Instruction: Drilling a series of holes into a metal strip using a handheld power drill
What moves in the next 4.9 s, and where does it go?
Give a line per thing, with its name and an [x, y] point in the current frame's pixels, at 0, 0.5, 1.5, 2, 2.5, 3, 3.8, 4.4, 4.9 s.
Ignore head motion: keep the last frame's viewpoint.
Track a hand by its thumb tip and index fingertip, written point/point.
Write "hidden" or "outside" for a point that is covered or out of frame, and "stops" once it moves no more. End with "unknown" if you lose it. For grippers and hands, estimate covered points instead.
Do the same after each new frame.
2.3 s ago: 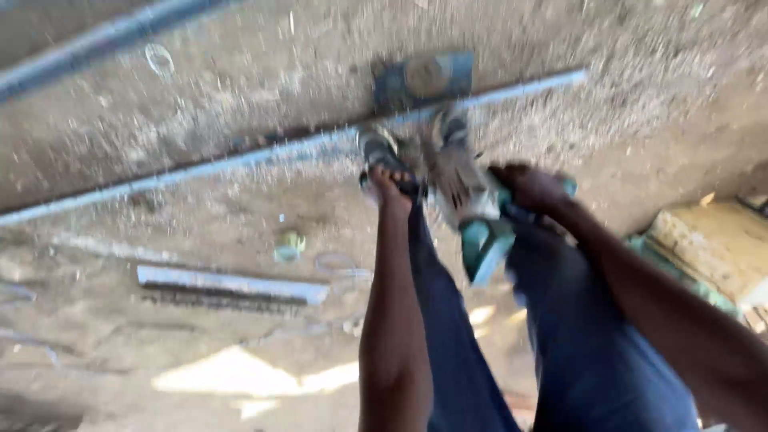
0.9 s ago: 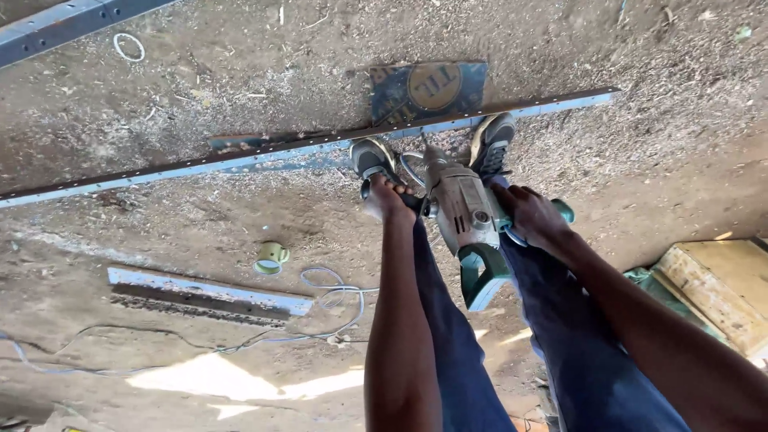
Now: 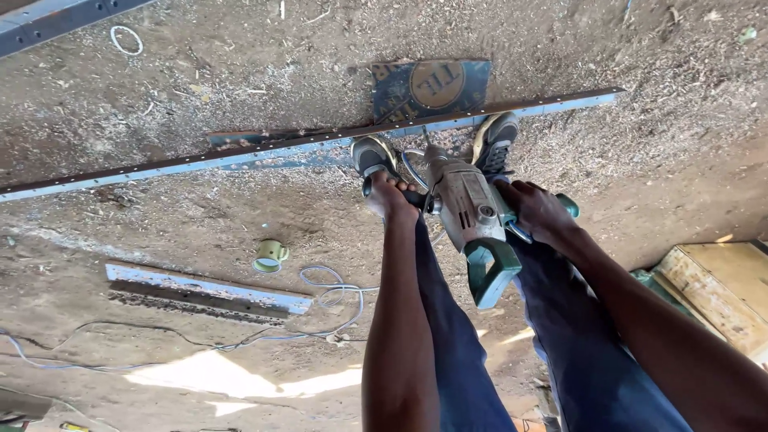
grey and green power drill: [470, 210] [457, 211] [471, 204] [469, 195] [473, 194] [466, 193] [471, 201] [476, 202] [464, 199]
left hand: [389, 174]/[386, 182] [380, 190]/[379, 201] [385, 179]/[391, 184] [387, 182]/[396, 187] [420, 179]/[404, 181] [383, 176]/[396, 183] [389, 185]/[391, 187] [389, 186]/[397, 188] [392, 182]/[392, 194]
right hand: [520, 222]/[496, 180] [509, 207]/[495, 184] [508, 210]/[501, 179] [515, 205]/[495, 164] [518, 200]/[499, 165] [509, 205]/[494, 167] [517, 209]/[498, 166] [519, 195]/[500, 166] [518, 193]/[497, 161]

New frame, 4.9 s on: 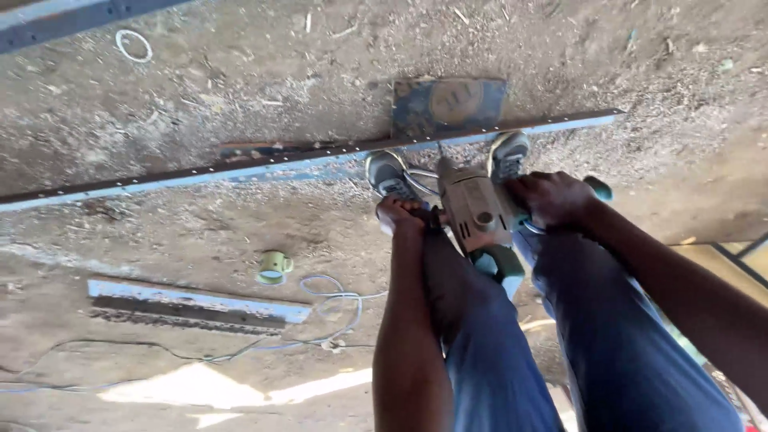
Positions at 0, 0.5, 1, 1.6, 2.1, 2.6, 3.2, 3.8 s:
grey and green power drill: [473, 211] [481, 206] [471, 207] [466, 201] [487, 222] [511, 220] [514, 216] [499, 220]
left hand: [396, 192]/[398, 205] [395, 194]/[399, 201] [394, 190]/[395, 197] [389, 191]/[391, 202] [394, 185]/[403, 199] [428, 173]/[424, 182] [434, 172]/[426, 180] [417, 199]/[418, 208]
right hand: [530, 207]/[509, 176] [529, 204]/[511, 174] [522, 211]/[513, 178] [524, 199]/[514, 177] [539, 227]/[523, 203] [549, 241]/[535, 193] [548, 233]/[537, 191] [546, 223]/[540, 192]

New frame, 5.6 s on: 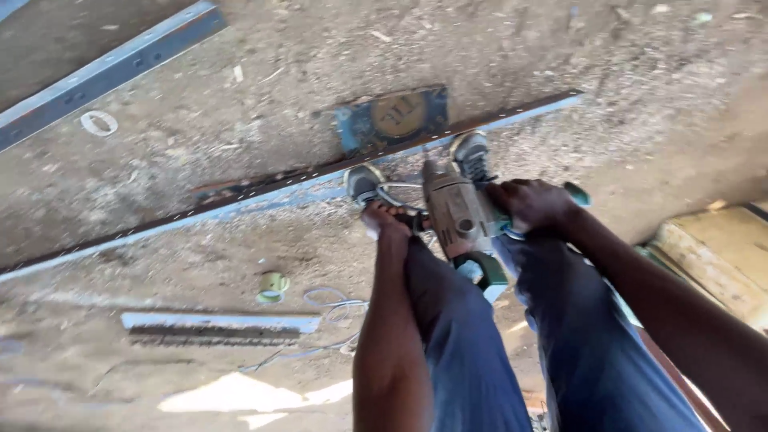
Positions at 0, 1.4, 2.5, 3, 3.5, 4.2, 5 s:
grey and green power drill: [457, 218] [464, 207] [475, 220] [533, 260] [517, 216] [516, 207] [506, 218]
left hand: [376, 202]/[386, 207] [374, 220]/[384, 193] [384, 185]/[393, 195] [433, 201]/[438, 214] [430, 180]/[436, 193] [436, 174]/[436, 188] [415, 198]/[421, 206]
right hand: [509, 226]/[493, 188] [508, 214]/[495, 181] [508, 248]/[510, 196] [574, 275]/[570, 224] [561, 229]/[551, 205] [559, 219]/[541, 182] [570, 210]/[553, 189]

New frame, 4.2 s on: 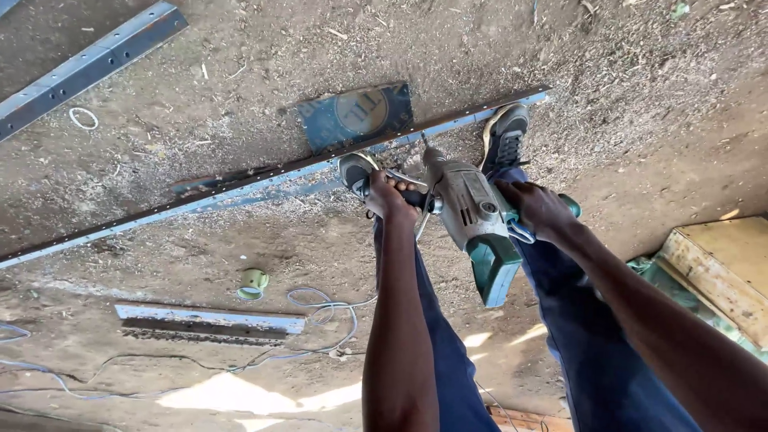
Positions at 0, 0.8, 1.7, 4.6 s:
grey and green power drill: [470, 209] [463, 220] [458, 203] [489, 294]
left hand: [386, 174]/[385, 188] [383, 201]/[387, 210] [379, 196]/[383, 201] [374, 209]/[382, 234]
right hand: [521, 222]/[501, 185] [515, 209]/[500, 189] [515, 196]/[493, 169] [546, 284]/[534, 258]

